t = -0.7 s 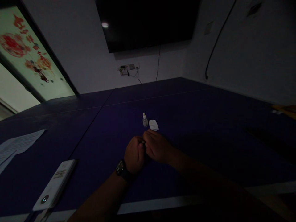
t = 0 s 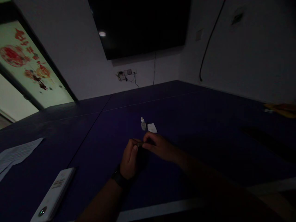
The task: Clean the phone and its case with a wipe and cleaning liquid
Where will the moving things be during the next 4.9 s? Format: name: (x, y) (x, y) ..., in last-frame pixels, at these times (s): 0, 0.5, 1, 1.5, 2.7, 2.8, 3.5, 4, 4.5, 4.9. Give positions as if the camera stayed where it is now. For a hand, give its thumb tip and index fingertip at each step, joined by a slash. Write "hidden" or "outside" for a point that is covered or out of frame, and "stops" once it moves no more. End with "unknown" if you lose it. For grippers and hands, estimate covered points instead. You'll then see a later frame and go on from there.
blue smartphone: (140, 146) hidden (138, 149) (123, 154) (125, 150) (130, 148) (147, 148) (146, 151) (147, 152) (143, 148)
patterned phone case with white interior: (139, 146) (139, 146) (137, 145) (137, 148) hidden hidden (136, 151) (137, 152) (136, 153) (135, 153)
left hand: (137, 145)/(142, 148) (136, 144)/(143, 147) (135, 139)/(138, 143) (136, 140)/(138, 144) unknown
right hand: (142, 145)/(145, 145) (142, 144)/(147, 147) (138, 146)/(137, 143) (134, 154)/(134, 144) (138, 150)/(141, 132) (140, 144)/(145, 128) (148, 137)/(146, 135) (148, 141)/(149, 137) (148, 141)/(149, 138) (150, 139)/(150, 136)

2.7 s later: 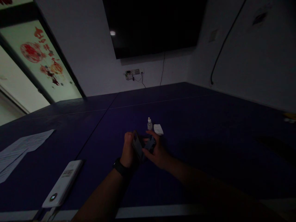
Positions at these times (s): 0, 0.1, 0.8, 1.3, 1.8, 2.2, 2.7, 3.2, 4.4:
blue smartphone: (149, 147) (152, 146) (158, 148) (156, 150) (157, 151) (152, 147) stops
white wipe: (158, 129) (158, 129) (158, 129) (158, 129) (158, 129) (158, 129) (157, 130) (165, 121) (137, 145)
right hand: (144, 149)/(148, 132) (147, 144)/(152, 128) (154, 138)/(151, 135) (153, 141)/(154, 137) (154, 142)/(155, 139) (156, 140)/(156, 137) (161, 134)/(156, 130) (167, 124)/(164, 123) (139, 154)/(135, 144)

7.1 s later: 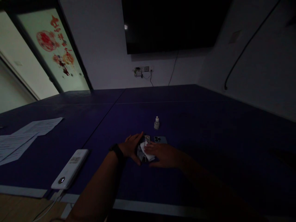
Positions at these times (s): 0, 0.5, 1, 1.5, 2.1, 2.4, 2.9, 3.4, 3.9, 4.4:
white wipe: (147, 152) (148, 156) (145, 155) (145, 156) (145, 156) (144, 156) (143, 153) (166, 124) (164, 127) (164, 127)
right hand: (149, 171)/(141, 156) (150, 168)/(143, 159) (149, 168)/(141, 158) (150, 173)/(140, 159) (149, 168)/(139, 160) (149, 168)/(140, 161) (149, 161)/(141, 159) (167, 127)/(163, 124) (164, 133)/(160, 128) (168, 129)/(164, 125)

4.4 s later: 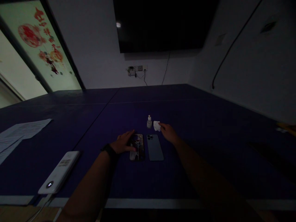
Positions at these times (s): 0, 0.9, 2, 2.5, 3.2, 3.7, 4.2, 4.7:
small white bottle cap: (149, 118) (150, 117) (159, 116) (159, 115) (158, 116) (158, 117) (159, 117) (159, 113)
left hand: (136, 152)/(135, 131) (128, 129)/(130, 131) stops
right hand: (161, 127)/(157, 124) (147, 116)/(148, 116) (159, 114)/(158, 115) (159, 114)/(158, 116) (158, 115)/(157, 116) (158, 116)/(158, 117) (158, 115)/(158, 117) (158, 111)/(158, 113)

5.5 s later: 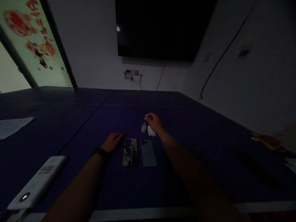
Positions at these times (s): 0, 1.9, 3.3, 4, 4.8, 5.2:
patterned phone case with white interior: (130, 152) hidden (138, 149) (138, 149) (138, 150) (136, 148)
white wipe: (151, 131) (152, 129) (132, 142) (134, 141) (138, 139) (135, 139)
right hand: (146, 116)/(146, 117) (152, 126)/(153, 126) (138, 151)/(130, 146) (140, 151)/(131, 146) (141, 147)/(133, 142) (138, 151)/(130, 149)

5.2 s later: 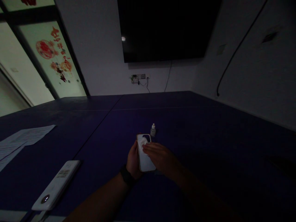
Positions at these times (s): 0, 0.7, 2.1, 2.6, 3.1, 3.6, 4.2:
patterned phone case with white interior: (146, 153) (144, 151) (142, 150) (141, 149) (142, 150) (146, 154) (145, 152)
white wipe: (144, 144) (143, 146) (149, 141) (144, 152) (143, 157) (146, 147) (143, 145)
left hand: (140, 141)/(147, 143) (137, 139)/(147, 141) (135, 138)/(144, 138) (133, 138)/(143, 139) (134, 138)/(145, 141) (138, 140)/(145, 136) (134, 138)/(138, 133)
right hand: (148, 156)/(139, 154) (150, 156)/(141, 154) (154, 150)/(147, 148) (146, 162)/(142, 163) (146, 164)/(142, 166) (153, 153)/(148, 152) (149, 154)/(141, 149)

